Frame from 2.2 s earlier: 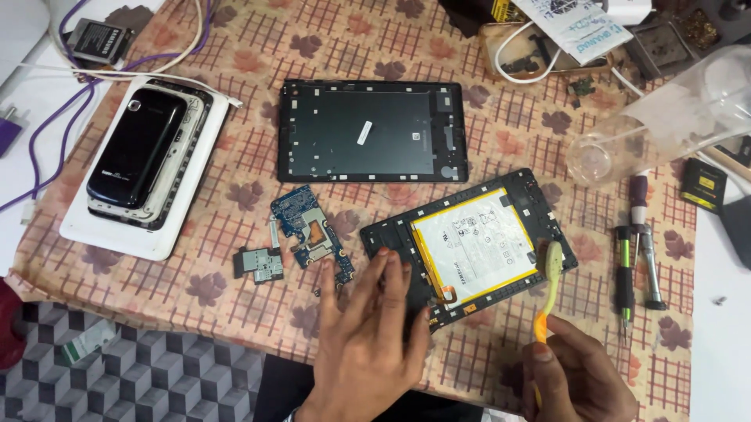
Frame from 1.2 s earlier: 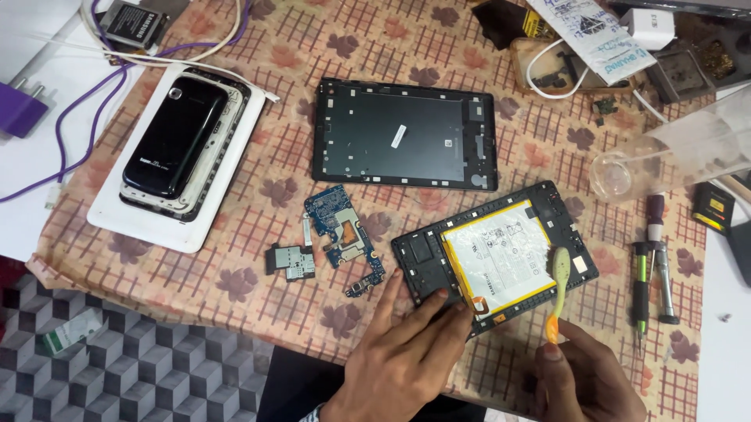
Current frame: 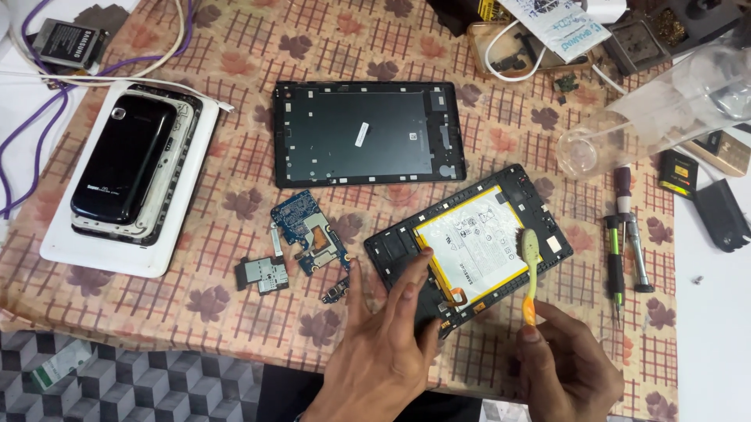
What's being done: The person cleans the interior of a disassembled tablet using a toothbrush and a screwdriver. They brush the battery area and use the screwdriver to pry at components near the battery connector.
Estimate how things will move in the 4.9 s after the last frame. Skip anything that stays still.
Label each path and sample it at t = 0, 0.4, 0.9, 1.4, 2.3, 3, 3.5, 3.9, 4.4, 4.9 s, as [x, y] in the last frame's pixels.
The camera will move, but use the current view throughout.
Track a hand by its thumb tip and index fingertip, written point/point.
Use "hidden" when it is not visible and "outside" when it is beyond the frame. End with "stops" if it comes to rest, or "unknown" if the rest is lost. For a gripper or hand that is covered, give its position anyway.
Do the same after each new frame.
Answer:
yellow and orange toothbrush: [529, 302] [528, 302] [527, 300] [442, 325] [431, 318] [425, 316] [421, 307] [448, 321] [429, 287] [434, 306]
left hand: [440, 328]/[402, 281] [438, 331]/[412, 281] [436, 329]/[408, 270] [440, 358]/[368, 251] [415, 341]/[356, 241] [408, 331]/[344, 240] [404, 325]/[339, 236] [404, 325]/[345, 234] [397, 314]/[341, 232] [399, 311]/[371, 240]
right hand: [532, 332]/[539, 308] [530, 333]/[536, 309] [531, 332]/[536, 310] [469, 370]/[449, 331] [468, 371]/[443, 328] [456, 364]/[435, 328] [448, 358]/[432, 322] [487, 367]/[466, 334] [457, 343]/[444, 302] [452, 350]/[439, 312]

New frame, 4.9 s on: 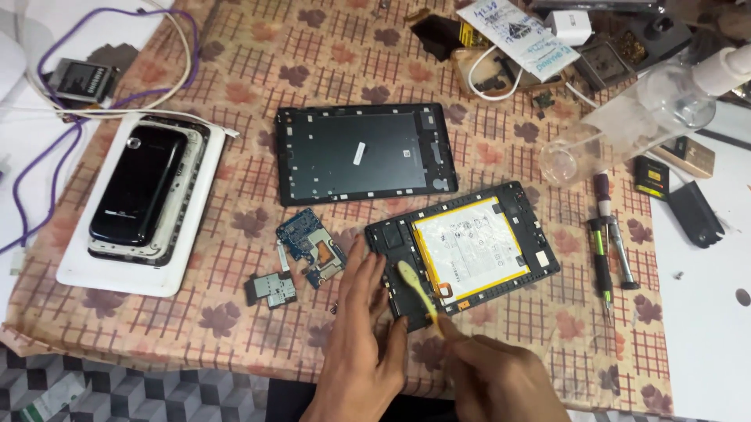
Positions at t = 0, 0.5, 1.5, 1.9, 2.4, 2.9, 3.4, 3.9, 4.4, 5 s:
yellow and orange toothbrush: [433, 314] [432, 307] [447, 325] [453, 337] [433, 378] [501, 365] [487, 326] [487, 325] [490, 323] [662, 296]
opened tablet body with battery: [462, 254] [462, 252] [469, 268] [473, 281] [466, 266] [463, 251] stops
left hand: [401, 320]/[371, 252] [400, 320]/[379, 256] [407, 332]/[394, 268] [407, 337]/[400, 275] [384, 334]/[394, 267] [425, 334]/[400, 270] [414, 326]/[400, 262] [401, 314]/[397, 258] [422, 327]/[404, 264] [416, 328]/[415, 278]
right hand: [453, 356]/[438, 320] [452, 362]/[437, 309] [465, 392]/[454, 332] [483, 403]/[463, 340] outside/[446, 393] [531, 398]/[525, 362] [523, 348]/[511, 325] [525, 348]/[506, 322] [531, 344]/[517, 322] [615, 321]/[622, 330]

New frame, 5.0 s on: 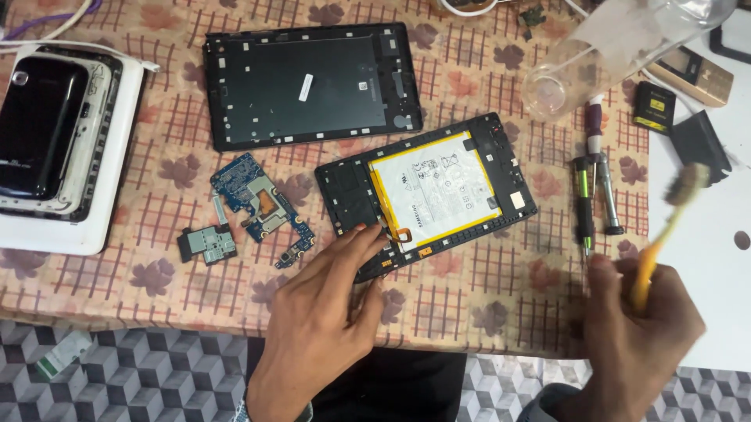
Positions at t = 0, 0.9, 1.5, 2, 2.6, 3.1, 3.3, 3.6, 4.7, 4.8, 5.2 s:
yellow and orange toothbrush: [657, 244] [611, 224] [575, 189] [699, 324] hidden hidden hidden hidden [499, 332] [488, 334] hidden
green and black screwdriver: [584, 207] [573, 208] [561, 186] [610, 307] [488, 325] [466, 307] [467, 305] [471, 303] [472, 306] [461, 307] [482, 297]
opened tablet body with battery: [427, 197] [426, 192] [402, 215] [404, 243] [392, 220] [368, 224] stops
left hand: [373, 280]/[369, 226] [374, 276]/[376, 249] [383, 343]/[384, 307] [356, 350]/[369, 323] [334, 294]/[329, 276] [332, 308]/[311, 292] [327, 304]/[318, 288] stops
right hand: [600, 272]/[607, 281] [572, 238]/[578, 265] [560, 214]/[567, 212] [608, 309]/[587, 308] [486, 330]/[465, 304] [477, 299]/[459, 293] [471, 285]/[456, 293] [464, 288]/[453, 300] [461, 280]/[449, 287] [460, 298]/[449, 296] [498, 291]/[474, 286]

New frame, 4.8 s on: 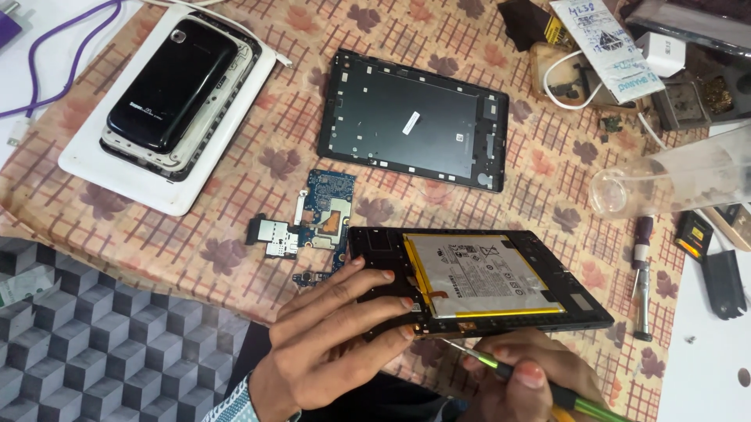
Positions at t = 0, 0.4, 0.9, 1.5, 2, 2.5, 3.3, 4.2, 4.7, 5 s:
green and black screwdriver: [534, 380] [550, 373] [507, 382] [503, 382] [519, 387] [525, 384] [507, 387] [498, 391] stops
left hand: [408, 339]/[412, 326] [409, 338]/[411, 327] [408, 352]/[403, 335] [405, 348]/[402, 328] [404, 343]/[405, 329] [402, 347]/[404, 330] [407, 355]/[400, 344] [402, 360]/[397, 336] stops
right hand: [542, 373]/[520, 364] [576, 375]/[542, 360] [533, 381]/[514, 368] [525, 381]/[508, 362] [528, 374]/[505, 359] [532, 375]/[514, 362] [502, 379]/[486, 361] [503, 384]/[489, 365] [489, 377]/[478, 360] [492, 381]/[479, 363]

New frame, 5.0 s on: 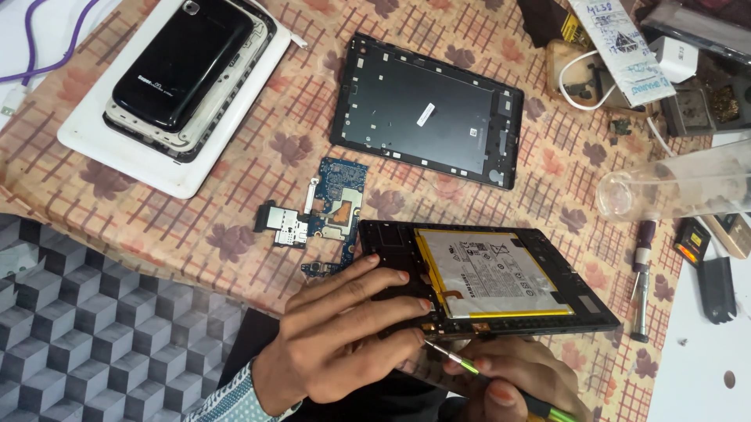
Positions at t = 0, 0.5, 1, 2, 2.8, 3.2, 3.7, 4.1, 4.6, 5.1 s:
yellow and orange toothbrush: hidden [544, 418] [552, 412] [545, 421] outside outside [637, 280] [567, 372] [509, 380] [512, 351]
green and black screwdriver: [505, 389] [515, 384] [522, 380] [526, 390] [509, 398] [566, 407] [618, 288] [603, 286] stops
opened tablet body with battery: [481, 277] [483, 277] [485, 276] [485, 282] [492, 286] [492, 279] [500, 277] [502, 278] [498, 275] [498, 273]
left hand: [421, 354]/[415, 330] [422, 349]/[420, 329] [422, 342]/[422, 327] [401, 312]/[407, 321] [398, 308]/[409, 322] [418, 326]/[421, 327] [420, 329]/[435, 334] [419, 325]/[434, 329] [416, 326]/[434, 324] [422, 328]/[434, 323]
right hand: [505, 378]/[489, 359] [521, 372]/[502, 358] [524, 368]/[507, 352] [503, 379]/[490, 357] [485, 405]/[479, 364] [582, 407]/[561, 386] [603, 316]/[627, 299] [546, 373]/[550, 344] [512, 382]/[513, 360] [520, 351]/[522, 336]

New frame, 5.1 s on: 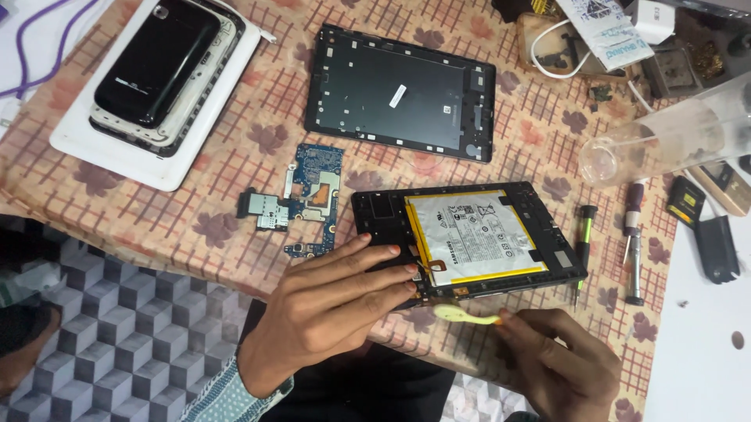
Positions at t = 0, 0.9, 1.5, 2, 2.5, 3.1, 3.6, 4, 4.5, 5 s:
yellow and orange toothbrush: [494, 320] [495, 340] [536, 355] [533, 355] [535, 348] [544, 354] [543, 358] [548, 361] [563, 365] [570, 365]
opened tablet body with battery: [466, 240] [465, 244] [484, 249] [490, 249] [501, 251] stops
left hand: [397, 299]/[407, 292] [393, 297]/[399, 288] [401, 290]/[397, 283] [409, 273]/[404, 265] [419, 275]/[406, 267] [384, 247]/[382, 228] [414, 279]/[407, 254] [413, 276]/[404, 252] [410, 278]/[402, 259] [393, 275]/[399, 261]
right hand: [503, 320]/[502, 305] [463, 306]/[479, 282] [469, 303]/[493, 296] [475, 292]/[497, 295] [479, 289]/[504, 293] [486, 296]/[506, 303] [475, 295]/[499, 299] [471, 304]/[493, 305] stops

